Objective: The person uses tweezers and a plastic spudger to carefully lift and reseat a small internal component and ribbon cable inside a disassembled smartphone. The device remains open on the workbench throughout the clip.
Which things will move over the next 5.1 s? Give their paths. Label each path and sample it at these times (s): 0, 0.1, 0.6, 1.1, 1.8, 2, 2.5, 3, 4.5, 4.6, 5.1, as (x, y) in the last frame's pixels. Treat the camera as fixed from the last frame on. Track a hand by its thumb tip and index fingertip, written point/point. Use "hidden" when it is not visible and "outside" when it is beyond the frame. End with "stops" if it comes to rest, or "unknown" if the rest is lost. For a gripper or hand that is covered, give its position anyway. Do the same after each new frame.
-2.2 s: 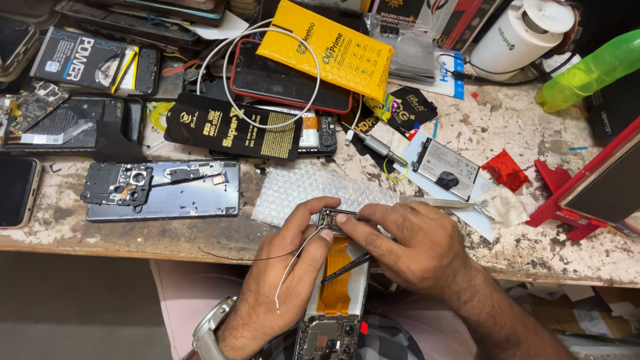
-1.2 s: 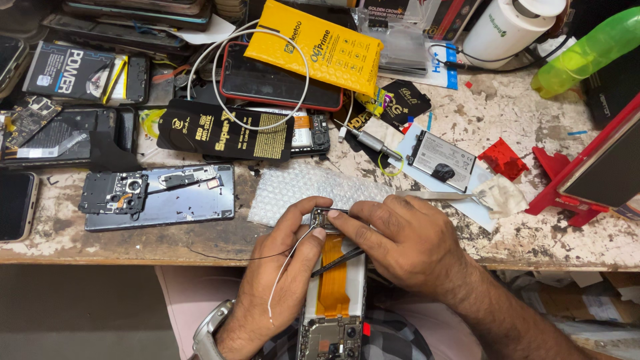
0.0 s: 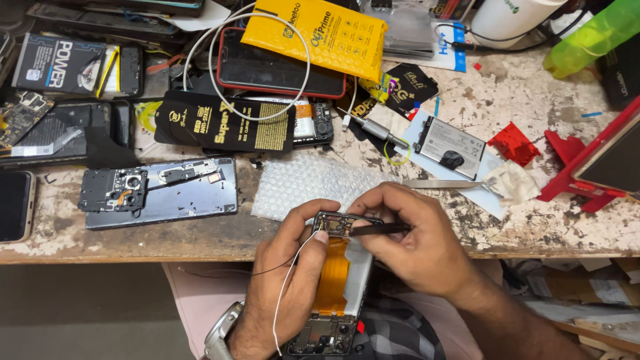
opened smartphone with orange ribbon cable: (334, 283) (333, 284) (334, 282) (331, 286) (332, 293) (333, 294) (331, 297) (328, 284) (329, 203) stops
black tweezers: (380, 229) (369, 221) (345, 215) (342, 214) (337, 216) (346, 214) (349, 219) (374, 201) (417, 239) (416, 238) (404, 238)
left hand: (320, 235)/(334, 208) (324, 235)/(335, 208) (325, 237)/(334, 195) (321, 236)/(332, 197) (323, 238)/(335, 201) (321, 240)/(333, 197) (326, 243)/(336, 199) (316, 251)/(329, 201) (298, 195)/(285, 148) (297, 192)/(284, 144) (335, 225)/(332, 197)
right hand: (361, 236)/(355, 213) (358, 236)/(350, 213) (349, 229)/(353, 209) (341, 231)/(349, 210) (341, 230)/(353, 207) (344, 230)/(352, 211) (347, 233)/(351, 217) (358, 218)/(362, 217) (412, 233)/(406, 221) (409, 230)/(409, 218) (406, 233)/(393, 212)

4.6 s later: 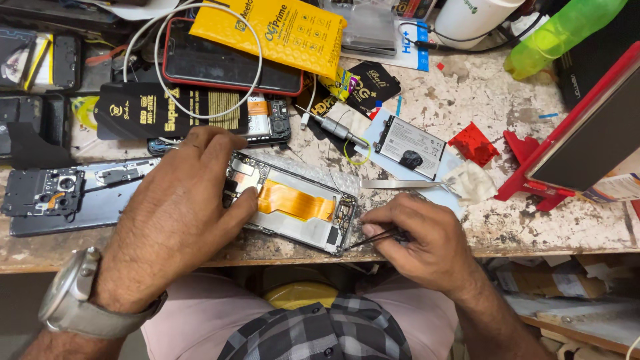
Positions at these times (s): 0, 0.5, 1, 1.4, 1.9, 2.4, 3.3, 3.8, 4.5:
black tweezers: (376, 238) (364, 238) (371, 234) (367, 232) (366, 225) (379, 221) (394, 217) (372, 228) (352, 244)
left hand: (250, 192)/(235, 140) (292, 226)/(288, 197) (306, 236)/(301, 194) (305, 235)/(299, 185) (306, 232)/(299, 185) (306, 234)/(299, 185) (309, 234)/(303, 185) (310, 230)/(303, 182) (312, 228)/(305, 181)
right hand: (370, 230)/(369, 218) (367, 233)/(353, 211) (372, 225)/(356, 202) (375, 231)/(352, 204) (374, 227)/(355, 200) (382, 225)/(364, 198) (394, 218)/(372, 198) (381, 228)/(356, 203) (372, 241)/(349, 208)

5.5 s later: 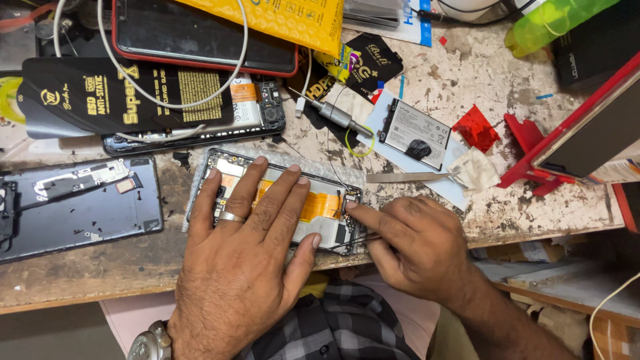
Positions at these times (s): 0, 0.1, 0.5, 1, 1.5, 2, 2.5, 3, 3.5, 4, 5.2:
black tweezers: (360, 241) (360, 242) (354, 248) (375, 235) (362, 248) (352, 251) (371, 248) (369, 237) (366, 244) (368, 241) (368, 251)
right hand: (379, 233)/(353, 205) (380, 235)/(352, 206) (373, 240)/(350, 211) (387, 233)/(363, 200) (376, 240)/(353, 211) (373, 245)/(352, 213) (383, 237)/(365, 212) (381, 236)/(355, 207) (381, 240)/(355, 219) (380, 236)/(355, 210) (375, 236)/(359, 208)

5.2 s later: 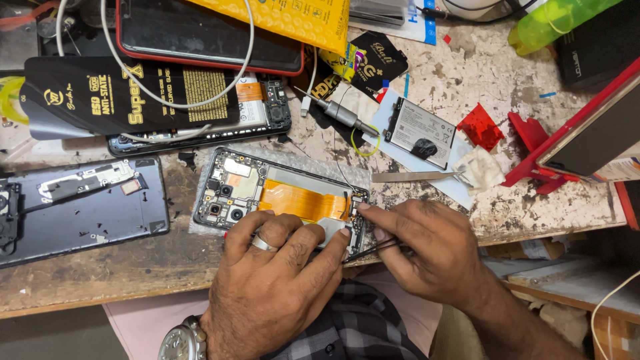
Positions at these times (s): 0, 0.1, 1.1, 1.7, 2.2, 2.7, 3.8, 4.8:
opened smartphone with orange ribbon cable: (281, 200) (281, 200) (284, 202) (298, 210) (299, 211) (331, 239) (350, 273) (326, 264)
black tweezers: (375, 249) (373, 250) (364, 255) (389, 234) (432, 212) (407, 208) (396, 206) (417, 214)
left hand: (339, 269)/(340, 235) (340, 270)/(341, 236) (337, 272)/(342, 236) (305, 254)/(303, 172) (308, 262)/(305, 169) (357, 284)/(324, 185) (340, 289)/(322, 245) (310, 280)/(298, 230)
right hand: (382, 233)/(365, 206) (380, 237)/(362, 211) (380, 257)/(360, 218) (387, 231)/(390, 216) (408, 215)/(416, 201) (385, 214)/(378, 197) (382, 225)/(373, 216) (399, 224)/(376, 199)

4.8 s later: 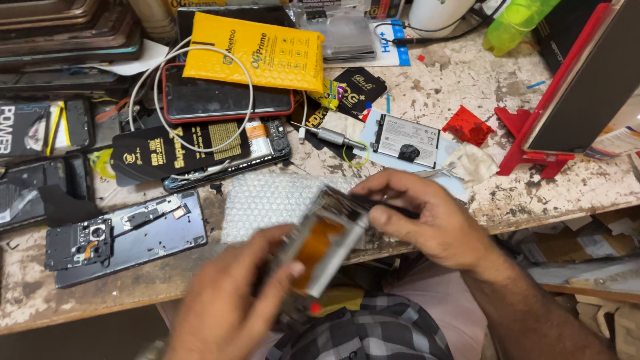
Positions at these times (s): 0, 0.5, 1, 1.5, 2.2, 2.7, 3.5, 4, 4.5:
opened smartphone with orange ribbon cable: (313, 255) (285, 208) (307, 216) (310, 214) (310, 216) (309, 217) (312, 215) (309, 215) (307, 216)
black tweezers: (390, 207) (374, 261) (418, 203) (412, 194) (371, 222) (388, 186) (399, 172) (389, 172) (374, 169)
silver metal tweezers: (428, 173) (428, 173) (428, 173) (428, 173) (428, 173) (418, 167) (395, 154) (387, 158) (387, 158)
left hand: (298, 266)/(291, 230) (281, 196)/(294, 162) (300, 207)/(313, 176) (318, 243)/(311, 180) (328, 250)/(314, 182) (319, 254)/(312, 184) (318, 255)/(314, 182) (294, 230)/(282, 206) (321, 248)/(296, 193)
right hand: (372, 216)/(356, 199) (366, 253)/(361, 235) (407, 214)/(411, 198) (397, 203)/(397, 180) (384, 225)/(360, 205) (392, 195)/(391, 174) (401, 180)/(402, 167) (396, 182)/(400, 171) (386, 219)/(366, 205)

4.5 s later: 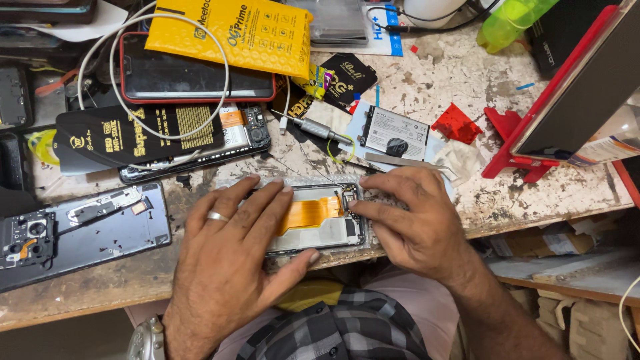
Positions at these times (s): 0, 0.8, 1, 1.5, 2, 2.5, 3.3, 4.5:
opened smartphone with orange ribbon cable: (295, 219) (295, 220) (295, 222) (290, 217) (292, 223) (300, 223) (336, 214) (339, 247)
left hand: (310, 254)/(283, 193) (312, 253)/(282, 189) (314, 254)/(284, 188) (311, 253)/(279, 183) (309, 266)/(276, 187) (281, 270)/(290, 174) (326, 272)/(292, 186) (346, 233)/(331, 212)
right hand: (379, 222)/(358, 207) (379, 220)/(354, 205) (373, 220)/(352, 208) (356, 239)/(363, 186) (351, 254)/(357, 182) (356, 258)/(369, 176) (367, 217)/(373, 164) (369, 239)/(372, 183)

